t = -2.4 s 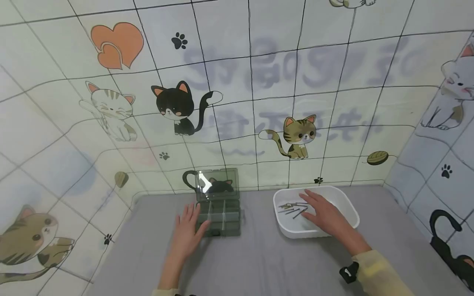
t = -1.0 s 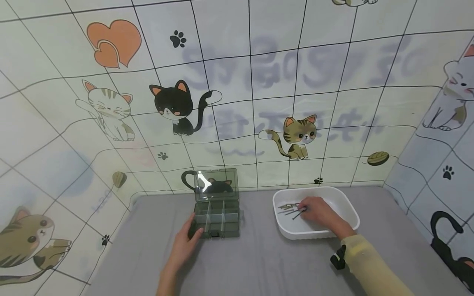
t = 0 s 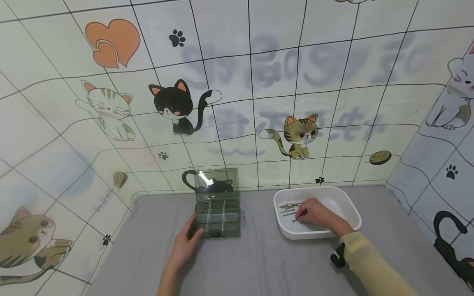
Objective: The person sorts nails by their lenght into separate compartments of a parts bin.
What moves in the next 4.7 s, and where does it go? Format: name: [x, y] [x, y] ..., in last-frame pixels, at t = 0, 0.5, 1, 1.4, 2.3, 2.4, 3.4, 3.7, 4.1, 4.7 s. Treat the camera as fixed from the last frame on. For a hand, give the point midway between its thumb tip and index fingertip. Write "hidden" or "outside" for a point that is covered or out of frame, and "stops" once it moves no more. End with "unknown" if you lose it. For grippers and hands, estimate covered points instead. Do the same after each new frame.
long silver nail: [296, 220] [296, 220] [296, 216] [298, 211] [286, 206] [282, 206] [247, 211] [239, 215] [232, 217] [229, 217]
right hand: [300, 221] [299, 223] [299, 220] [301, 213] [291, 207] [288, 207] [253, 212] [244, 217] [236, 218] [232, 216]

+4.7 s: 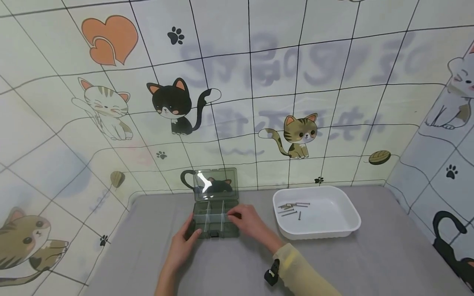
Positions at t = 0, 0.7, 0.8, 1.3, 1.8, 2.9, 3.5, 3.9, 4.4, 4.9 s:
right hand: [231, 216] [248, 210] [251, 210] [271, 204] [289, 199] [293, 211] [294, 214] stops

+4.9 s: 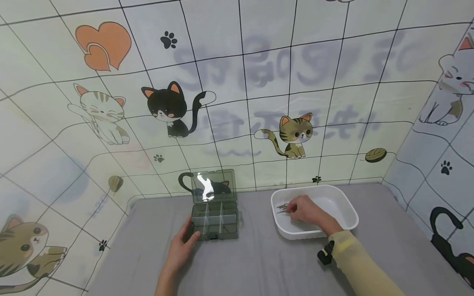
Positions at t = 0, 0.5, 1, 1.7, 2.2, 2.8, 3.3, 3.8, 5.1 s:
long silver nail: [286, 211] [283, 210] [277, 206] [260, 209] [246, 213] [232, 215] [227, 216] hidden hidden
right hand: [293, 216] [291, 212] [286, 209] [269, 212] [253, 214] [240, 219] [235, 219] [240, 213] [285, 202]

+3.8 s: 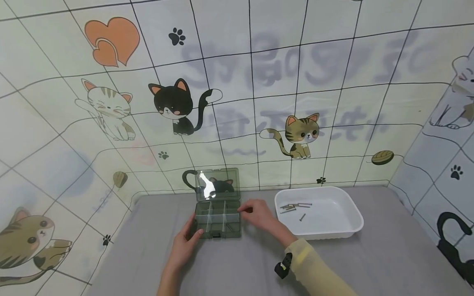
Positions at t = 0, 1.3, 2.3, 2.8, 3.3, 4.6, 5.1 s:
long silver nail: [288, 210] [288, 210] [288, 210] [288, 210] [288, 213] [285, 202] [271, 207]
right hand: [244, 213] [289, 202] [295, 212] [295, 214] [295, 215] [293, 206] [277, 209]

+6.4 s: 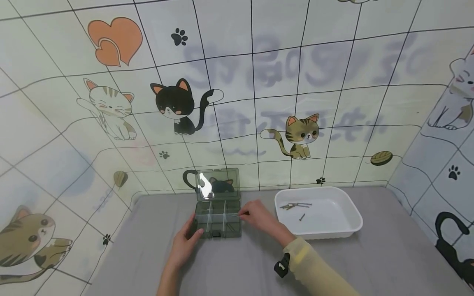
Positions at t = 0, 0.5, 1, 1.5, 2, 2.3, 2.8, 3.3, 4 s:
right hand: [242, 217] [235, 219] [238, 217] [255, 209] [281, 205] [293, 203] [299, 202] [300, 203] [304, 207]

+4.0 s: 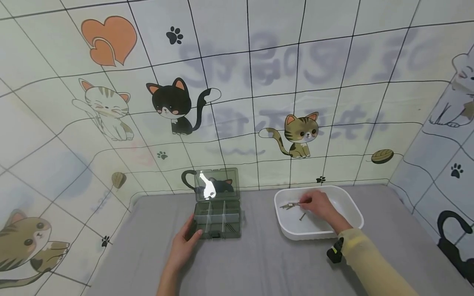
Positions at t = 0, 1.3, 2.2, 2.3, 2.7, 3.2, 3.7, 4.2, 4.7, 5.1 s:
long silver nail: [298, 203] [297, 204] [290, 201] [288, 200] [280, 200] [268, 202] [255, 205] [247, 207] [242, 207] [237, 210]
right hand: [304, 206] [305, 210] [297, 204] [296, 203] [287, 203] [275, 205] [262, 208] [254, 210] [248, 209] [244, 212]

